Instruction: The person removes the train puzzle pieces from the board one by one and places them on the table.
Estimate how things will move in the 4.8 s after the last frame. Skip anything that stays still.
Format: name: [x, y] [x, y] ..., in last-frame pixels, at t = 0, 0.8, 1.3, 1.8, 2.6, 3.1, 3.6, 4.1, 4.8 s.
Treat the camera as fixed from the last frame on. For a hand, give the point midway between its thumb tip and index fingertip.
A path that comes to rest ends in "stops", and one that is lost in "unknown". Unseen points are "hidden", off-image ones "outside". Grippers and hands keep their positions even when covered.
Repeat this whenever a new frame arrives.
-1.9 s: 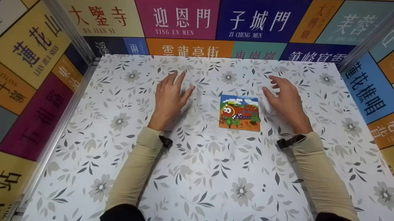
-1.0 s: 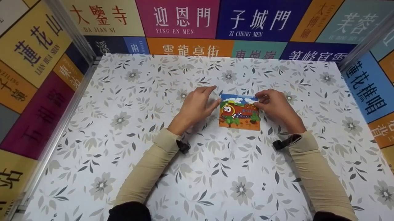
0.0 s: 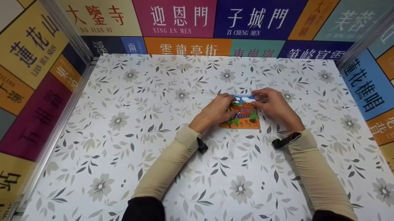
puzzle piece with cloud and red train roof: [250, 100] [250, 100] [248, 100] [249, 99] [248, 99] [247, 99] [246, 99] [234, 98] [219, 96]
left hand: [241, 103] [246, 101] [247, 101] [248, 102] [248, 99] [249, 99] [249, 96] [242, 95] [222, 94]

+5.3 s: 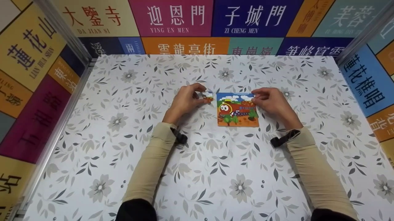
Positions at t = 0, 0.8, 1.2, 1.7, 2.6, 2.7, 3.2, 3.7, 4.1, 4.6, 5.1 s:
left hand: [210, 93] [210, 93] [218, 94] [234, 97] [238, 98] [238, 99] [239, 95] stops

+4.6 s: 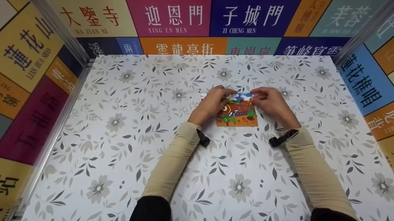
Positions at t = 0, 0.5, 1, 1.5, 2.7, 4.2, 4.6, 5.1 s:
puzzle piece with blue sky and clouds: [235, 97] [233, 97] [227, 95] [221, 94] [192, 95] [195, 97] [193, 97] [191, 97]
left hand: [237, 93] [235, 94] [229, 92] [223, 90] [190, 91] [200, 91] [216, 95] [225, 100]

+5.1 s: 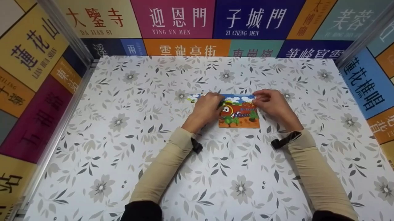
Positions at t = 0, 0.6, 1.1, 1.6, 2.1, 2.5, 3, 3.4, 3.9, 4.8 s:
puzzle piece with cloud and yellow train chimney: [226, 99] [226, 99] [227, 98] [226, 98] [225, 98] [224, 97] [217, 93] [209, 92] [200, 89] [183, 95]
left hand: [227, 101] [227, 101] [229, 96] [229, 98] [229, 96] [229, 95] [223, 90] [215, 89] [206, 87] [186, 92]

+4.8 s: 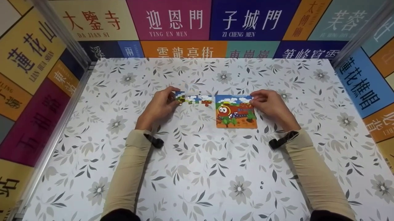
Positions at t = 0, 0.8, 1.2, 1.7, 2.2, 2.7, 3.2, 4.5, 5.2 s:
left hand: [184, 94] [183, 97] [184, 94] [210, 101] [241, 112] [250, 110] stops

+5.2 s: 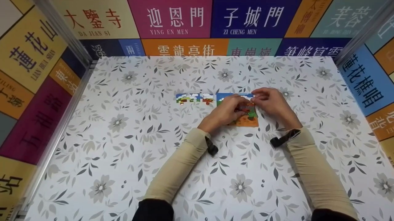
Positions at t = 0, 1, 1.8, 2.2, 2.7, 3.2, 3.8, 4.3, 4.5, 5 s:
puzzle piece with red carriage and cactus: [247, 107] [245, 107] [240, 104] [235, 104] [230, 103] [220, 101] [205, 102] [205, 107] stops
left hand: [252, 105] [252, 104] [248, 101] [242, 101] [236, 99] [224, 97] [210, 98] [211, 104] stops

